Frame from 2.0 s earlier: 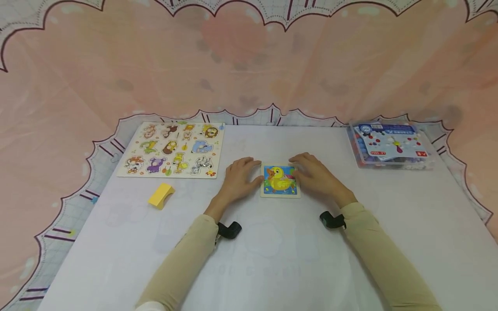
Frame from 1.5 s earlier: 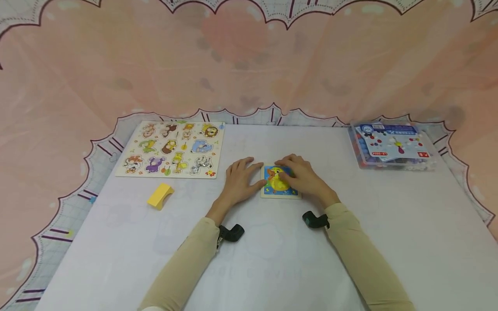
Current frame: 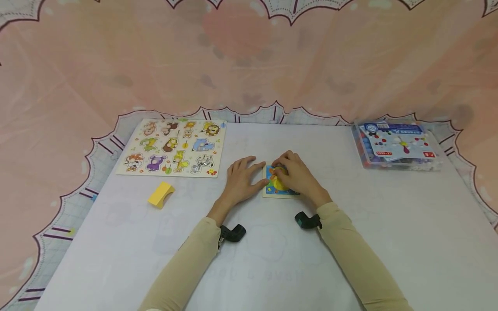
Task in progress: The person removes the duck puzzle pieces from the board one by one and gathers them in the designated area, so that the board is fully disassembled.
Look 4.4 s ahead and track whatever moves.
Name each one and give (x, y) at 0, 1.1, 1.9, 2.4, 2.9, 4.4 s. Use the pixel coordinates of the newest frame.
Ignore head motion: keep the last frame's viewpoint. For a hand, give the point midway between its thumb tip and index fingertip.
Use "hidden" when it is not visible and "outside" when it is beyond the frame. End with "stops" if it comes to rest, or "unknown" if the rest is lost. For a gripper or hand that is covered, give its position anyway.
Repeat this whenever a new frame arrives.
blue puzzle piece with orange beak: (270, 170) (270, 171) (270, 170) (270, 169) (271, 168) (287, 169)
right hand: (268, 169) (268, 167) (268, 167) (268, 165) (267, 164) (282, 161)

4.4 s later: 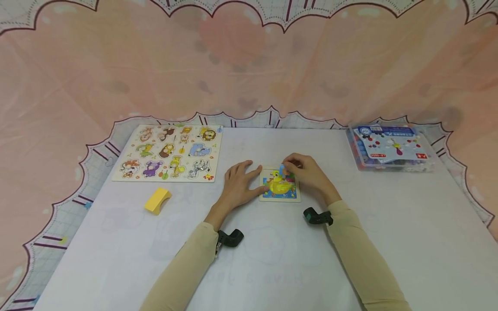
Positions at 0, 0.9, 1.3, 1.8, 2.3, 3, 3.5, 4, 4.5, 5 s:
blue puzzle piece with orange beak: (283, 172) (300, 171) (306, 171) (306, 171) (305, 171) (309, 171) stops
right hand: (278, 164) (295, 164) (301, 163) (301, 164) (301, 163) (299, 157) (281, 163) (270, 174) stops

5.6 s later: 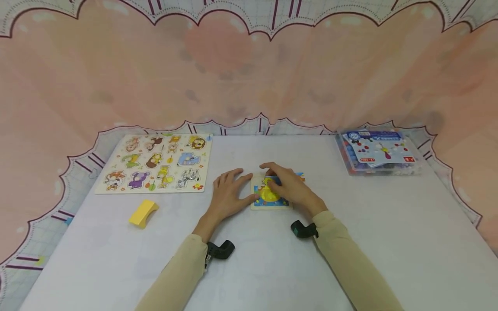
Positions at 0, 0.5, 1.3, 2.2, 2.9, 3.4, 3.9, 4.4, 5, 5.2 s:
puzzle piece with yellow duck head: (269, 181) (270, 178) (288, 172) (299, 175) (308, 176) (310, 178) (311, 178) (311, 178) hidden hidden
right hand: (258, 175) (261, 177) (278, 171) (293, 170) (302, 171) (304, 172) (305, 172) (305, 172) (294, 170) (287, 173)

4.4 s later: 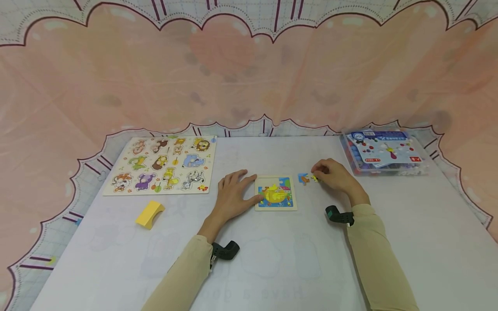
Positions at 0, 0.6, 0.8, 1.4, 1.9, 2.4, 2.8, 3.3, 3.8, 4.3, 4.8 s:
blue corner puzzle piece: (285, 181) (285, 181) (285, 181) (285, 181) (285, 181) (284, 180) (286, 180) (290, 176) (298, 176) (307, 173) (317, 172)
right hand: (309, 173) (298, 171) (291, 174) (275, 186) (275, 187) (275, 181) (275, 181) (280, 179) (287, 176) (298, 172) (306, 170)

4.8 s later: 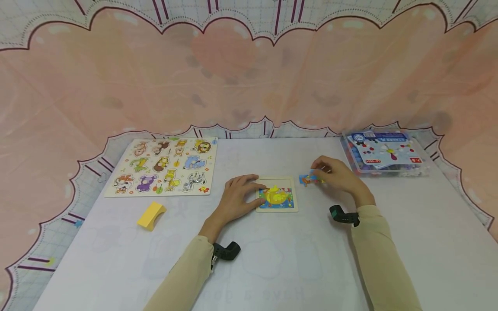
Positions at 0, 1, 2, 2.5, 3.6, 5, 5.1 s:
blue corner puzzle piece: (317, 174) (329, 177) (331, 178) (331, 178) hidden (333, 179) (333, 179)
right hand: (307, 171) (322, 173) (324, 175) (324, 175) (312, 171) (272, 183) (269, 184)

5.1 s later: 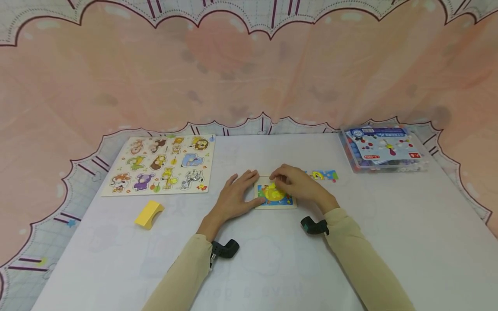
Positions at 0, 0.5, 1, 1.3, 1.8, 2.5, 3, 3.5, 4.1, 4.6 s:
blue, green and yellow puzzle piece: (263, 189) (263, 189) (263, 190) (262, 191) (267, 185) (281, 181) (291, 181) (298, 184) (302, 187) (304, 187)
right hand: (267, 181) (263, 189) (262, 187) (258, 188) (263, 181) (277, 175) (287, 176) (293, 180) (298, 183) (301, 184)

